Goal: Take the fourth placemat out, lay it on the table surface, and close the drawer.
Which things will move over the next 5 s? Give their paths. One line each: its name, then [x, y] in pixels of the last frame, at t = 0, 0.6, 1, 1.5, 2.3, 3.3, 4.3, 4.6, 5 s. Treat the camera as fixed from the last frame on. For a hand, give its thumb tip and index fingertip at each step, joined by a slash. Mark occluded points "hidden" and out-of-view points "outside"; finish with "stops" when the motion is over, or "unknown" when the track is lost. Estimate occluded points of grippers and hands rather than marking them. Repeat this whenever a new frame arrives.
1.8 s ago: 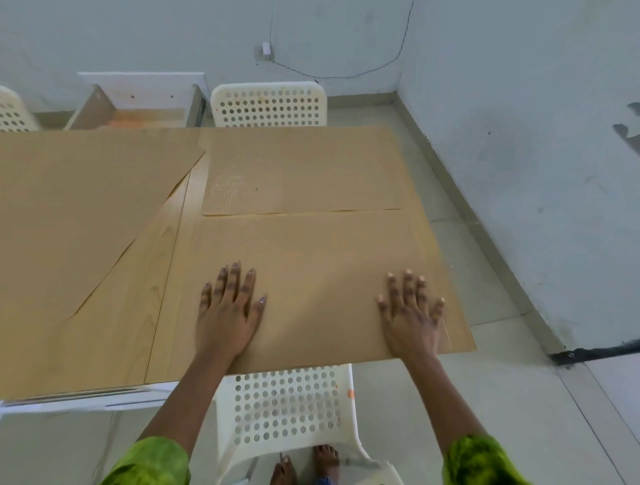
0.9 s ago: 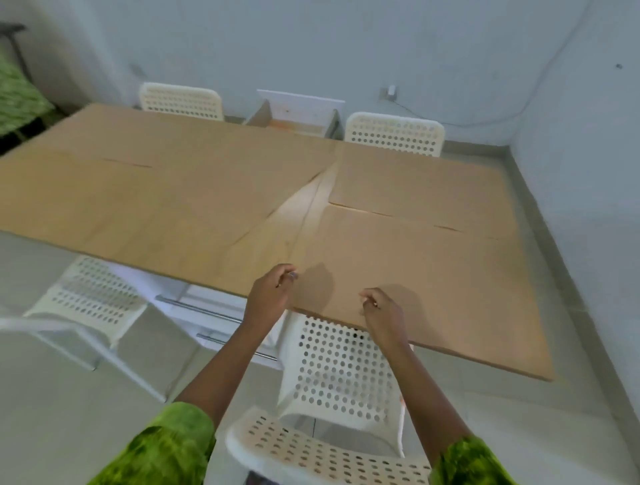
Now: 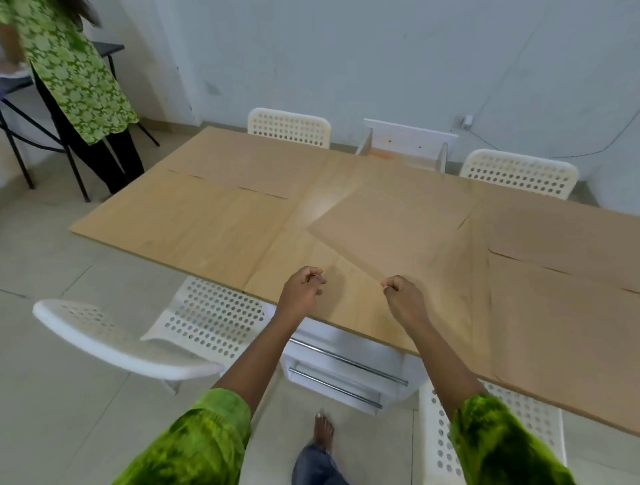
tan placemat: [395, 220] [392, 214] [392, 216] [341, 213] [194, 235] [197, 231] [205, 231] stops
left hand: [318, 275]/[324, 274] [335, 240]/[337, 247] [355, 243]/[362, 237] [270, 207]/[279, 199] [80, 218]/[89, 197] [115, 192]/[121, 182] [130, 203]/[134, 191] stops
right hand: [390, 287]/[381, 284] [374, 259]/[371, 242] [362, 248]/[362, 248] [412, 213]/[424, 211] [275, 238]/[274, 235] [252, 239]/[259, 237] [263, 244]/[270, 238] stops

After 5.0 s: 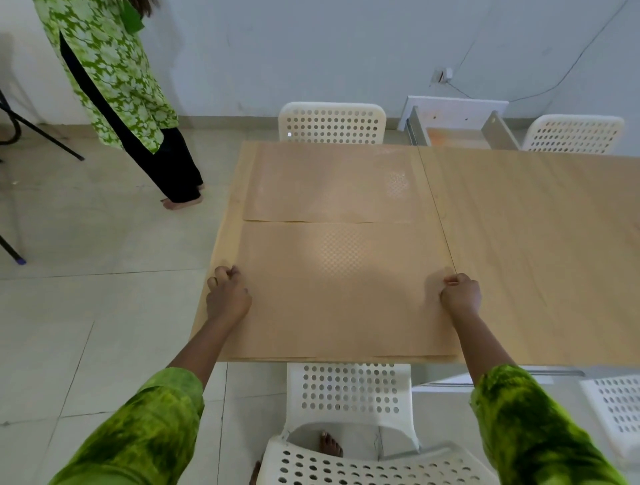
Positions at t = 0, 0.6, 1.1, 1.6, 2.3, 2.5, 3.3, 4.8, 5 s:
tan placemat: [342, 288] [340, 287] [340, 287] [338, 299] [335, 307] [333, 301] [335, 289] [375, 284] [375, 284]
left hand: [242, 288]/[234, 270] [242, 286]/[235, 270] [240, 284]/[237, 272] [322, 250]/[318, 224] [299, 251]/[293, 230] [326, 298]/[320, 278] [277, 302]/[262, 276] [35, 290]/[57, 283] [12, 252]/[28, 248]
right hand: [451, 293]/[444, 282] [449, 293]/[445, 284] [449, 288]/[448, 283] [348, 242]/[353, 225] [391, 247]/[407, 227] [347, 292]/[357, 268] [412, 303]/[427, 277] [154, 294]/[132, 292] [126, 258]/[105, 253]

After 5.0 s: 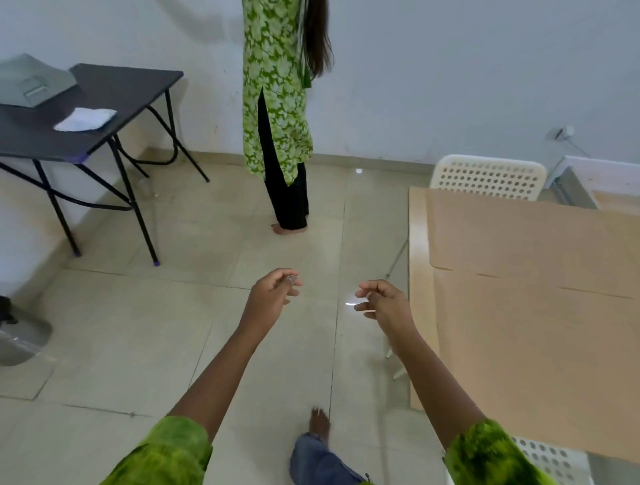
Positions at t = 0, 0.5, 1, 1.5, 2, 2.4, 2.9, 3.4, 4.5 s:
white drawer: [605, 188] [605, 188] [605, 188] [605, 188] [605, 188] [605, 188] [605, 188] [605, 188] [636, 196]
left hand: [289, 277]/[300, 275] [312, 170]/[320, 172] [330, 113]/[336, 115] [377, 92]/[382, 94] [436, 79]/[440, 80] [482, 73]/[485, 76] [563, 90]/[565, 93] [627, 113]/[626, 118] outside
right hand: [375, 297]/[360, 290] [375, 194]/[364, 185] [379, 141]/[371, 132] [413, 118]/[408, 111] [462, 105]/[460, 100] [495, 101]/[497, 96] [565, 118]/[568, 112] [606, 137]/[613, 135] [606, 156]/[598, 163]

